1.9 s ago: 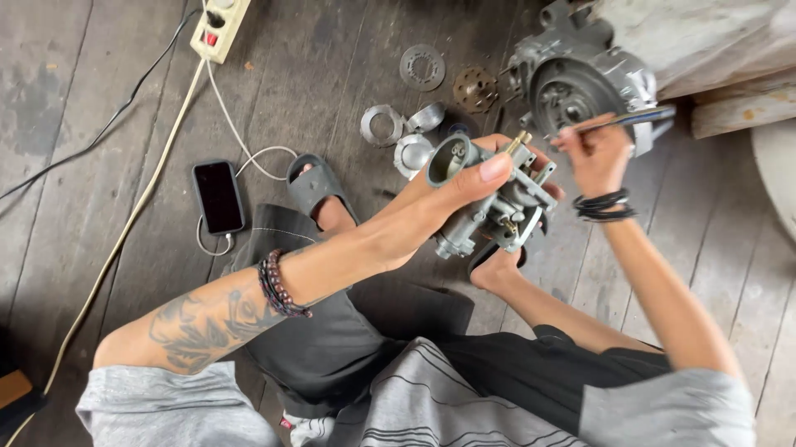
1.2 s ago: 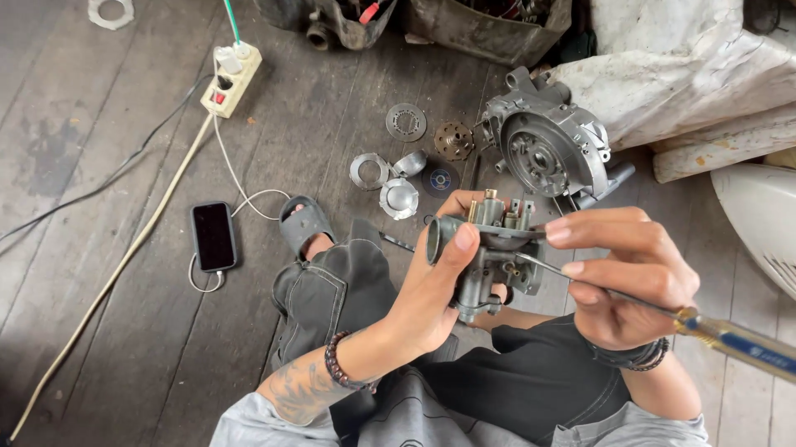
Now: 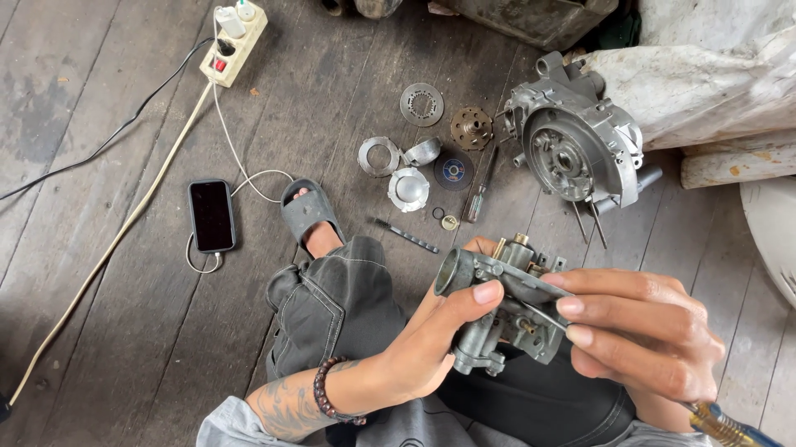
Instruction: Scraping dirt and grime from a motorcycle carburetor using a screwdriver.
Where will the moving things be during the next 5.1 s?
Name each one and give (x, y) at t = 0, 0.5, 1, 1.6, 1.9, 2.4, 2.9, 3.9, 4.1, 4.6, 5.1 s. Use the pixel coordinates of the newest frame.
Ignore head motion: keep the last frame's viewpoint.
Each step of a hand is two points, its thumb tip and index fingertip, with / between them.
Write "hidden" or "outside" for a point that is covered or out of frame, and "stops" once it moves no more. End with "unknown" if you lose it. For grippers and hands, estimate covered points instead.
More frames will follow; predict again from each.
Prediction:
grey metal carburetor: (504, 302) (502, 301) (497, 301) (491, 294) (487, 302) (486, 305) (488, 301) (483, 287) stops
screwdriver with blue and amber handle: (687, 405) (691, 426) (659, 421) (640, 414) (635, 421) (644, 431) (632, 425) (608, 385) (608, 386) (592, 385) (602, 388)
left hand: (489, 289)/(515, 268) (488, 288)/(511, 268) (485, 287)/(502, 267) (479, 284)/(494, 256) (483, 296)/(493, 256) (482, 298)/(493, 256) (471, 289)/(493, 232) (458, 258)/(490, 231) (460, 257)/(489, 230) (455, 265)/(485, 230) (462, 269)/(487, 235)
right hand: (570, 355)/(587, 342) (577, 360)/(588, 350) (548, 358)/(560, 343) (529, 343)/(535, 335) (518, 353)/(522, 344) (529, 359)/(534, 351) (521, 347)/(535, 343) (506, 300)/(518, 307) (519, 308)/(523, 308) (503, 317)/(497, 314) (515, 312)/(506, 310)

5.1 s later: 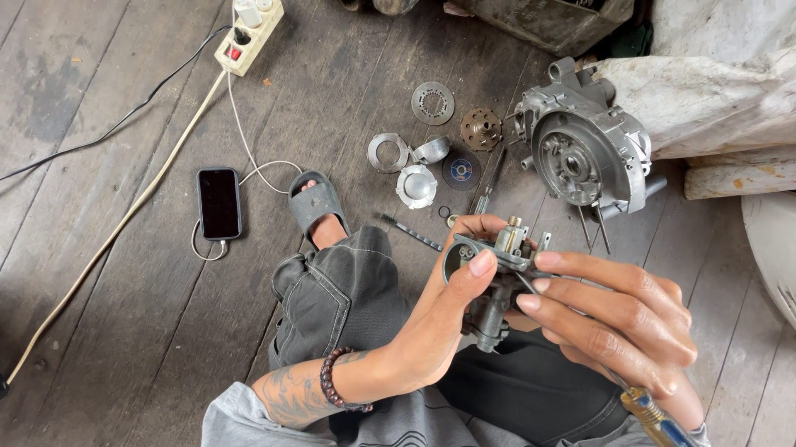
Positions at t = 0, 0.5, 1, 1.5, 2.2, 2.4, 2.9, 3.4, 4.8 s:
screwdriver with blue and amber handle: (619, 382) (626, 392) (626, 396) (610, 400) (638, 385) (617, 385) (593, 394) (569, 384) (591, 394)
right hand: (532, 306)/(524, 303) (540, 311)/(546, 312) (533, 310)/(541, 319) (523, 300)/(530, 310) (551, 317)/(547, 308) (516, 307)/(519, 314) (517, 301)/(518, 303) (510, 291)/(517, 294) (513, 299)/(517, 304)

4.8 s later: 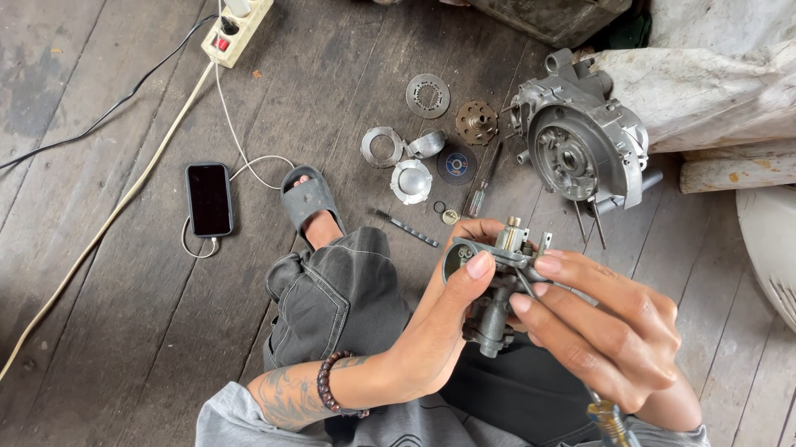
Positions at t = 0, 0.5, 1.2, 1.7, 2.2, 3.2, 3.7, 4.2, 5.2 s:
grey metal carburetor: (499, 286) (506, 286) (520, 303) (542, 329) (548, 328) (543, 315) (531, 310) (520, 297) (519, 302)
screwdriver with blue and amber handle: (592, 394) (600, 325) (715, 388) (715, 407) (689, 419) (651, 374) (664, 391) (568, 340) (650, 388)
left hand: (480, 258)/(507, 232) (476, 249)/(505, 234) (472, 245)/(535, 245) (480, 270)/(546, 272) (489, 279)/(551, 272) (500, 275)/(534, 279) (493, 274)/(532, 256) (484, 268)/(515, 258) (486, 270)/(520, 271)
right hand: (512, 298)/(517, 304) (564, 271)/(559, 291) (656, 366)/(679, 349) (650, 363)/(639, 327) (619, 394)/(655, 378) (660, 358)/(655, 336) (600, 358)/(630, 347) (553, 327)/(565, 327) (582, 362)/(618, 350)

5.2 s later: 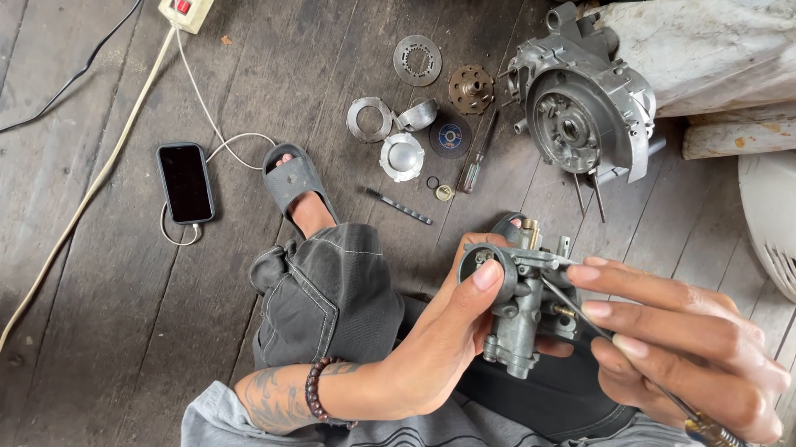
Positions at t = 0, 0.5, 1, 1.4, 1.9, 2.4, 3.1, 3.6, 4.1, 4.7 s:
grey metal carburetor: (522, 298) (526, 300) (528, 303) (521, 294) (495, 284) (487, 271) (489, 272) (467, 283) (478, 275) (500, 265)
screwdriver with blue and amber handle: (667, 395) (676, 413) (607, 351) (664, 370) (682, 223) (572, 208) (558, 200) (551, 195) (549, 195) (547, 186)
left hand: (486, 265)/(524, 261) (495, 270)/(524, 261) (496, 275)/(528, 264) (480, 261)/(513, 260) (442, 248)/(504, 233) (441, 235)/(486, 215) (448, 237)/(490, 224) (421, 251)/(457, 240) (433, 242)/(471, 227) (458, 229)/(507, 219)
right hand: (591, 361)/(634, 354) (593, 364)/(634, 359) (586, 367)/(620, 365) (646, 377)/(675, 371) (674, 194)/(679, 198) (567, 217)/(578, 194) (566, 194)/(565, 190) (559, 190)/(559, 189) (555, 190)/(553, 190) (539, 196)/(543, 189)

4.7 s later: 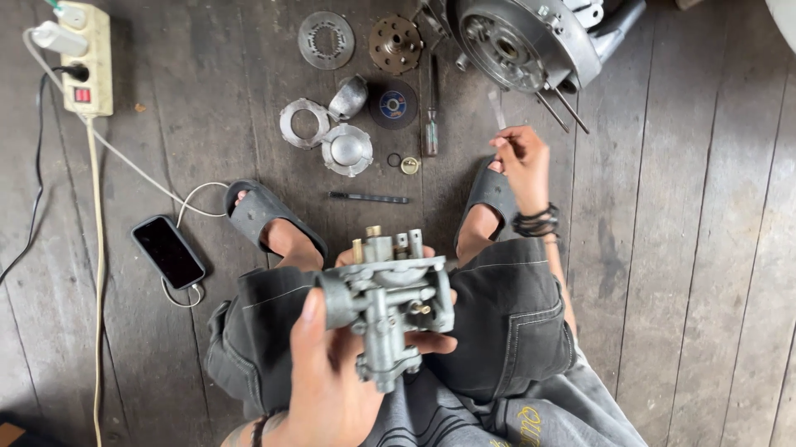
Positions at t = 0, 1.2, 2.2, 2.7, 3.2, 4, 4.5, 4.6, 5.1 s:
grey metal carburetor: (386, 304) (373, 322) (393, 331) (390, 318) (386, 330) (381, 322) (383, 332) stops
screwdriver with blue and amber handle: (504, 132) (631, 324) outside (544, 406) (529, 428) (550, 433) (531, 431) (533, 438) (517, 445)
left hand: (313, 291)/(394, 239) (324, 317)/(378, 272) (345, 326)/(397, 252) (335, 301)/(393, 245) (332, 312)/(395, 257) (328, 309)/(384, 248) (332, 314)/(389, 256) (333, 314)/(390, 255) (334, 320)/(390, 255)
right hand: (500, 146)/(501, 137) (679, 330)/(649, 308) (438, 364)/(447, 365) (471, 318)/(482, 322) (450, 365)/(460, 351) (477, 375)/(478, 363) (459, 367)/(463, 357) (462, 375)/(466, 360) (450, 360)/(457, 366)

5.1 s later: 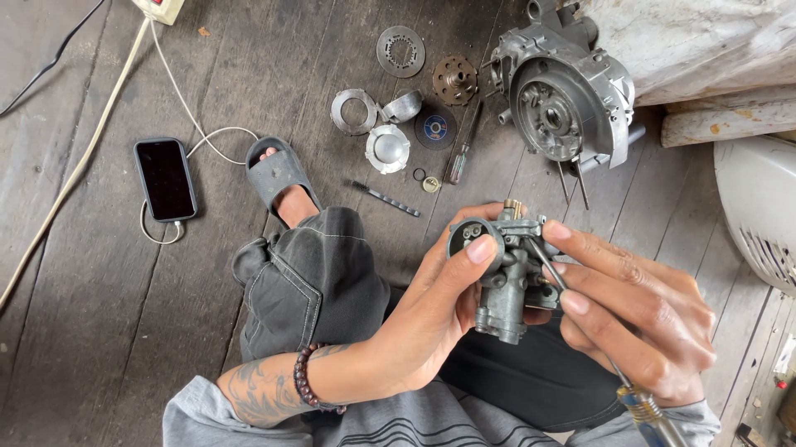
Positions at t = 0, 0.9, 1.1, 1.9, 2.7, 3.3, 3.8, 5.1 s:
screwdriver with blue and amber handle: (622, 377) (638, 381) (621, 388) (645, 380) (694, 360) (607, 381) (611, 362) (735, 357)
left hand: (482, 242)/(514, 214) (486, 249)/(515, 217) (484, 245)/(515, 216) (487, 245)/(517, 218) (500, 261)/(517, 220) (486, 253)/(509, 213) (480, 246)/(502, 210) (458, 230)/(504, 204)
right hand: (553, 309)/(574, 307) (559, 311)/(577, 311) (550, 317)/(566, 312) (563, 297)/(579, 309) (606, 290)/(606, 304) (534, 306)/(548, 297) (550, 274)/(565, 284) (691, 349)/(633, 311)

